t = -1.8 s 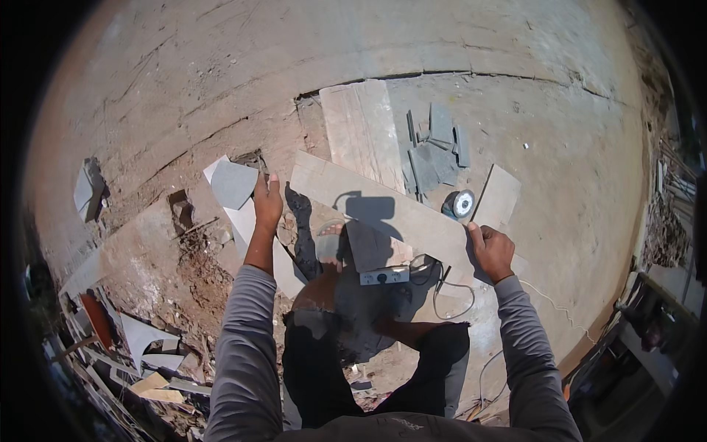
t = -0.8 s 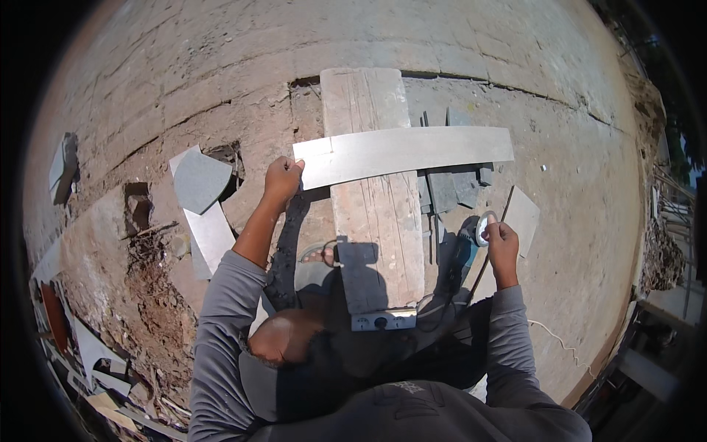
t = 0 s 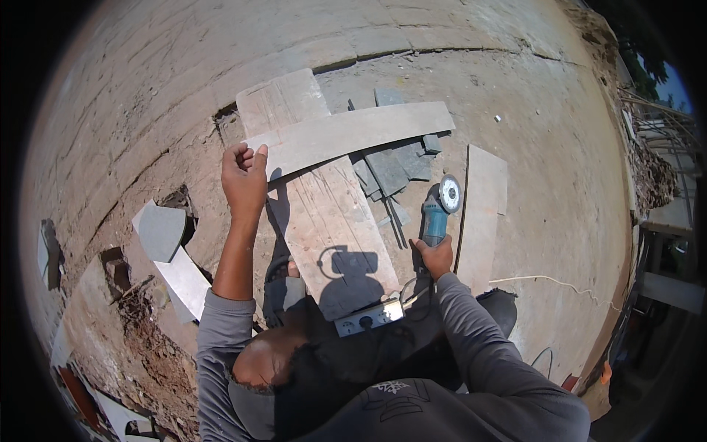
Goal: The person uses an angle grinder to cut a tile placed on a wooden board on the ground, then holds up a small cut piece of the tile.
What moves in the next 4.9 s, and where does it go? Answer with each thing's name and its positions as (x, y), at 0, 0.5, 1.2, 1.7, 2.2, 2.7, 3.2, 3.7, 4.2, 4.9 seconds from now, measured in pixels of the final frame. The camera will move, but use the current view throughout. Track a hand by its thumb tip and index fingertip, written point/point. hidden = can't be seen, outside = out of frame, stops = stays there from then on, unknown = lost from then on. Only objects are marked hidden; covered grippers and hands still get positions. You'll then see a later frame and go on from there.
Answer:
teal angle grinder: (437, 221) (403, 208) (431, 183) (484, 173) (488, 176) (485, 179) (434, 169) (299, 154) (265, 170) (267, 166)
left hand: (263, 148)/(247, 146) (394, 204)/(389, 204) (439, 174)/(421, 159) (436, 224)/(423, 217) (444, 227)/(432, 221) (324, 158)/(309, 145) (262, 172)/(246, 168) (264, 171)/(263, 172) stops
right hand: (418, 240)/(439, 238) (399, 247)/(399, 221) (406, 213)/(408, 186) (458, 183)/(459, 176) (464, 180)/(463, 181) (468, 184)/(462, 186) (411, 192)/(418, 187) (284, 193)/(296, 181) (251, 206)/(275, 189) (253, 201)/(271, 189)

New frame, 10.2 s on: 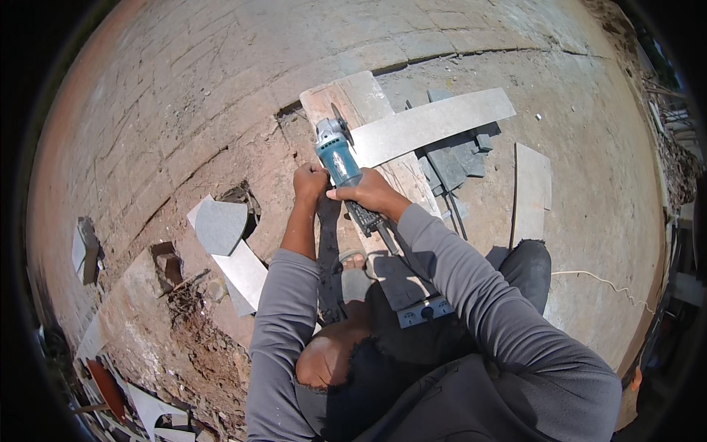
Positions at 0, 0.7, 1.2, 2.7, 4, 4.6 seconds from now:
long light-grey tile strip: (418, 127) (417, 127) (417, 127) (373, 150) (384, 189) (388, 189)
teal angle grinder: (340, 164) (340, 165) (340, 165) (480, 142) (546, 166) (526, 161)
left hand: (325, 171)/(323, 173) (322, 171)/(322, 172) (320, 175)/(324, 173) (287, 201)/(288, 202) (320, 111)/(323, 120) (345, 142)/(322, 130)
right hand: (332, 198)/(344, 189) (332, 197)/(342, 189) (333, 197)/(344, 189) (471, 169)/(473, 167) (532, 190)/(530, 187) (515, 185)/(512, 181)

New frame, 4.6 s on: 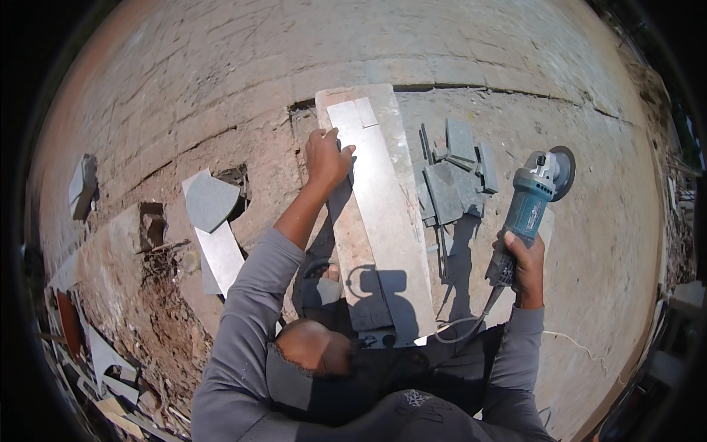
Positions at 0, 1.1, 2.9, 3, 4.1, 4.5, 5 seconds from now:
long light-grey tile strip: (382, 208) (377, 235) (372, 227) stops
teal angle grinder: (528, 212) (346, 129) (343, 126) (343, 126) (344, 128) stops
left hand: (351, 150)/(332, 133) (367, 209)/(345, 178) (366, 210)/(348, 176) (366, 210)/(348, 176) (366, 210)/(347, 177) (366, 209)/(344, 179) (367, 210)/(347, 183)
right hand: (509, 234)/(508, 230) (332, 159)/(354, 150) (330, 153)/(347, 155) (330, 153)/(347, 155) (330, 155)/(347, 158) (330, 157)/(347, 159) (333, 160)/(348, 162)

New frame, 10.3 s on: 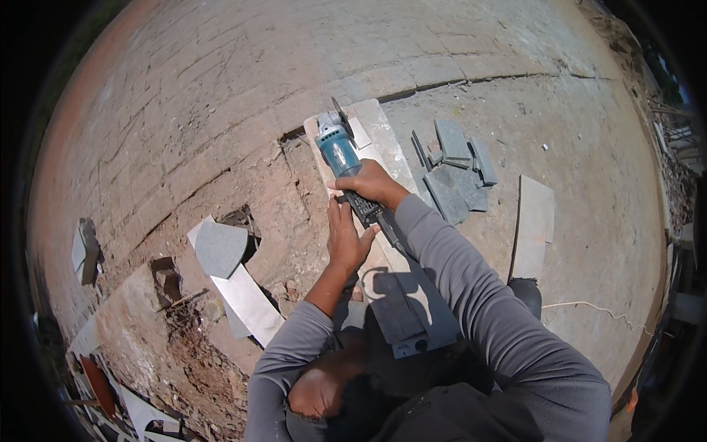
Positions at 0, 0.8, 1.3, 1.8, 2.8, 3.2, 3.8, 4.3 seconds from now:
long light-grey tile strip: (384, 243) (384, 243) (384, 243) (386, 244) (390, 235) (390, 211) (377, 217) (372, 252)
teal angle grinder: (340, 156) (344, 163) (346, 167) (347, 168) (360, 150) (488, 174) (536, 200) (540, 205)
left hand: (374, 229)/(347, 202) (374, 229)/(346, 201) (371, 229)/(343, 200) (365, 230)/(344, 202) (373, 228)/(340, 199) (433, 236)/(437, 206) (410, 267)/(408, 233) (374, 268)/(358, 223)
right hand: (332, 187)/(348, 185) (338, 192)/(352, 192) (341, 197)/(355, 196) (344, 199)/(357, 196) (353, 183)/(359, 174) (477, 200)/(479, 194) (526, 215)/(523, 219) (532, 214)/(524, 220)

